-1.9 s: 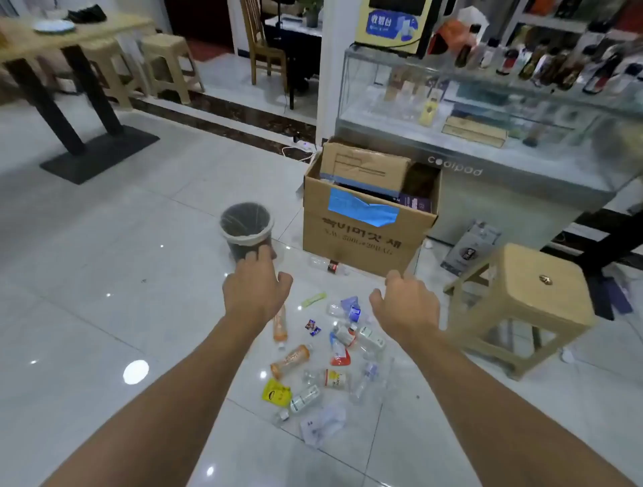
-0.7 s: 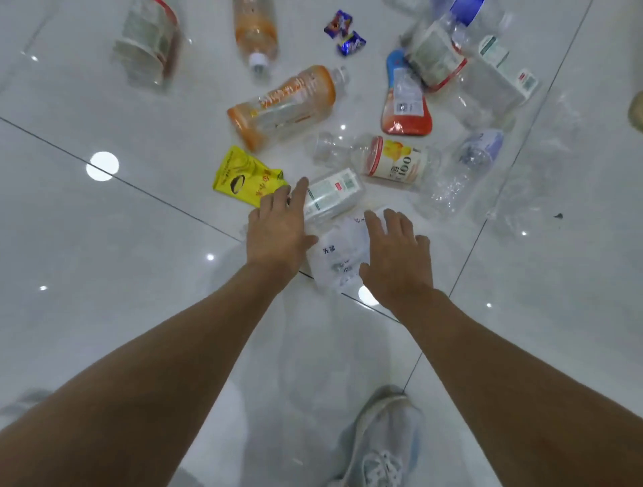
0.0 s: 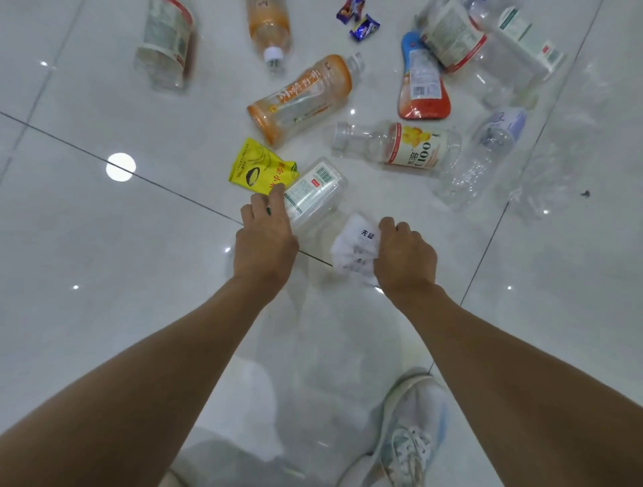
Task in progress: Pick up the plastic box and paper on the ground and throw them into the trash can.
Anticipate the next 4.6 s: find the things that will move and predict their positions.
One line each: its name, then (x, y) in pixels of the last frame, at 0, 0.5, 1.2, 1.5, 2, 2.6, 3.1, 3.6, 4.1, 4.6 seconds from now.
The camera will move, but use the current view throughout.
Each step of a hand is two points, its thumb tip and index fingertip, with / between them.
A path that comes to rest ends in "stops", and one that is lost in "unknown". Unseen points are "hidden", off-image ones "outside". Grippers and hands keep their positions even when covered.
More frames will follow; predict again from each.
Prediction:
clear bottle with white and green label: (308, 195) hidden hidden hidden hidden hidden hidden hidden hidden outside
crumpled white paper: (358, 247) outside hidden hidden hidden hidden hidden hidden hidden outside

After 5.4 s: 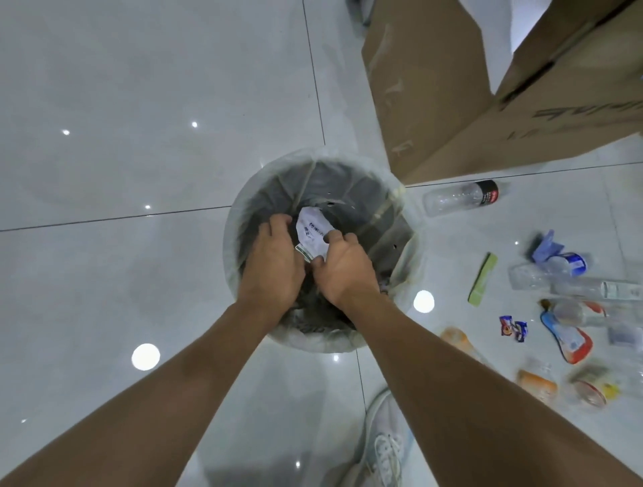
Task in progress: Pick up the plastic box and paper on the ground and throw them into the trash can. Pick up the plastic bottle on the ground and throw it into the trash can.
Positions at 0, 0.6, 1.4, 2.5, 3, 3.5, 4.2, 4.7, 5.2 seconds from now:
clear bottle with white and green label: (303, 253) (301, 260) (298, 270) stops
crumpled white paper: (314, 232) (330, 236) stops
clear bottle with red-edged label: (437, 424) (437, 424) (437, 424) (437, 424) (415, 418) (406, 424) (304, 431) (209, 401) (304, 287)
orange-labelled plastic bottle: (459, 343) (459, 343) (459, 343) (459, 343) (459, 343) (457, 380) (431, 368) (412, 301) (436, 271)
left hand: (292, 245)/(289, 218) (379, 228)/(349, 203) (549, 428)/(498, 374) (474, 436)/(441, 406) (432, 444)/(413, 408) (422, 458)/(406, 412) outside/(275, 454) outside/(114, 448) (322, 364)/(282, 299)
right hand: (317, 254)/(331, 236) (522, 268)/(519, 246) outside (539, 455)/(545, 419) (482, 412)/(502, 374) (463, 440)/(487, 414) outside/(510, 436) outside/(520, 382) (499, 380)/(546, 302)

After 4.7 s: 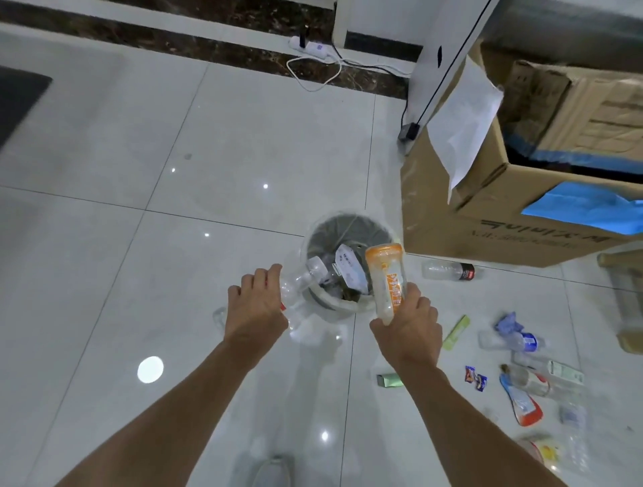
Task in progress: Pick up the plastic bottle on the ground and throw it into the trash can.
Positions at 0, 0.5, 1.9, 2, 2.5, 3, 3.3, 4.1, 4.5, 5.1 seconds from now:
clear bottle with red-edged label: (291, 289) (336, 268) (331, 285) stops
orange-labelled plastic bottle: (387, 281) (404, 280) (341, 261) (358, 270) stops
shiny green box: (390, 381) (390, 381) (390, 381) (390, 381) (390, 381) (390, 381) (390, 381) (403, 377) (398, 329) (327, 248)
orange-labelled plastic bottle: (485, 436) (485, 436) (485, 436) (485, 436) (485, 436) (485, 436) (485, 436) (466, 424) (449, 340) (390, 259)
left hand: (271, 314)/(275, 271) (341, 288)/(333, 256) (321, 268)/(324, 261) (326, 268)/(329, 260) (413, 304)/(419, 297) (429, 384)/(429, 362) (406, 394)/(410, 364) (407, 381)/(410, 370) (405, 338)/(409, 318) (334, 250)/(322, 237)
right hand: (377, 320)/(410, 288) (411, 305)/(437, 281) (349, 271)/(360, 262) (356, 270)/(366, 262) (441, 336)/(444, 325) (486, 438)/(495, 427) (479, 436)/(496, 421) (460, 426)/(495, 406) (446, 353)/(478, 332) (381, 263)/(410, 241)

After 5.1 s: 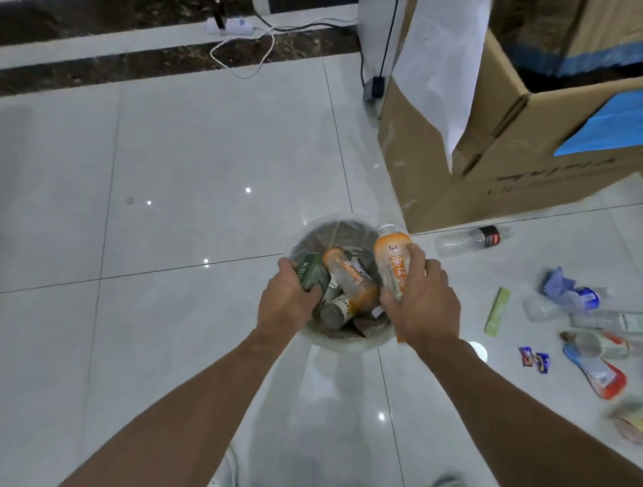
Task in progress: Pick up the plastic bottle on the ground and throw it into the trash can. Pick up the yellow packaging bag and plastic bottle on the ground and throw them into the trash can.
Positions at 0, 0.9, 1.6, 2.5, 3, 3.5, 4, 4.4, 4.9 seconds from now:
orange-labelled plastic bottle: (394, 266) (347, 286) stops
yellow packaging bag: outside outside outside outside outside outside outside outside (576, 459)
left hand: (317, 283)/(297, 270) (317, 302)/(302, 281) (466, 330)/(450, 297) (520, 338)/(494, 305) (562, 381)/(538, 344) (593, 438)/(569, 404) (587, 465)/(571, 437) outside/(563, 483) (553, 446)/(542, 431)
right hand: (382, 286)/(413, 245) (353, 295)/(370, 277) (547, 356)/(555, 321) (610, 365)/(625, 338) outside outside outside (624, 427)/outside (611, 422)/outside

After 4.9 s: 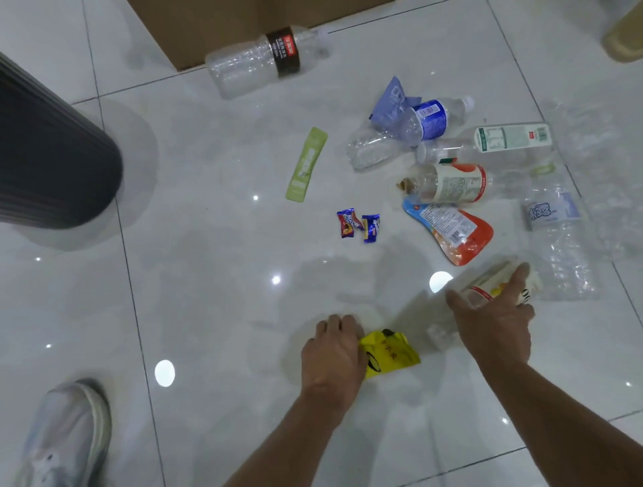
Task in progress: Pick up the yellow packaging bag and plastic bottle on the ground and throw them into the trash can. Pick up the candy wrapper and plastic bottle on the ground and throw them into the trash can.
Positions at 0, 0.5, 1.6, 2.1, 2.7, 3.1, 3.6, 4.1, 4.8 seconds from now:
yellow packaging bag: (387, 352) (312, 298) outside outside stops
clear bottle with lemon label: (492, 294) (406, 286) outside outside stops
clear bottle with red and white label: (463, 184) (463, 184) (463, 184) (463, 184) (463, 184) (463, 184) (463, 184) (464, 195) (384, 188)
clear bottle with pale blue label: (559, 235) (559, 235) (559, 235) (559, 235) (559, 235) (559, 235) (559, 235) (551, 212) (480, 198)
left hand: (362, 341)/(355, 322) (283, 309)/(282, 299) outside outside outside (281, 123)/(271, 80) (429, 206)/(419, 164) (431, 215)/(456, 164) (362, 209)/(368, 156)
right hand: (449, 291)/(526, 266) (375, 319)/(431, 289) outside outside outside (539, 193)/(570, 162) (567, 236)/(589, 199) (539, 240)/(562, 190) (483, 242)/(524, 162)

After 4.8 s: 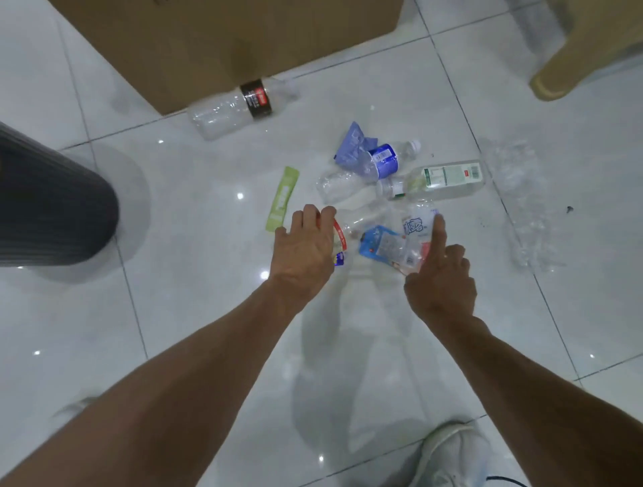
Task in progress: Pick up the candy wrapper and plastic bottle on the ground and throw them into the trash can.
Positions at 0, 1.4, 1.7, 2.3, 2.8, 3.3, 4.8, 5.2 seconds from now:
clear bottle with red and white label: (342, 230) outside outside outside outside hidden hidden hidden
clear bottle with pale blue label: (419, 233) outside outside outside outside hidden hidden hidden
red candy wrapper: (318, 248) (318, 248) (318, 248) (318, 248) (318, 248) (318, 248) (295, 274) (261, 250)
blue and red spout pouch: (392, 248) (392, 248) (392, 248) (392, 248) (392, 248) (392, 248) (386, 280) (349, 243)
left hand: (323, 251)/(326, 207) outside outside outside (72, 217)/(82, 176) (302, 267)/(290, 240) (291, 277)/(296, 271) (245, 245)/(251, 240)
right hand: (418, 273)/(445, 212) outside outside outside (162, 227)/(198, 171) (392, 273)/(405, 240) (379, 291)/(403, 272) (342, 252)/(366, 233)

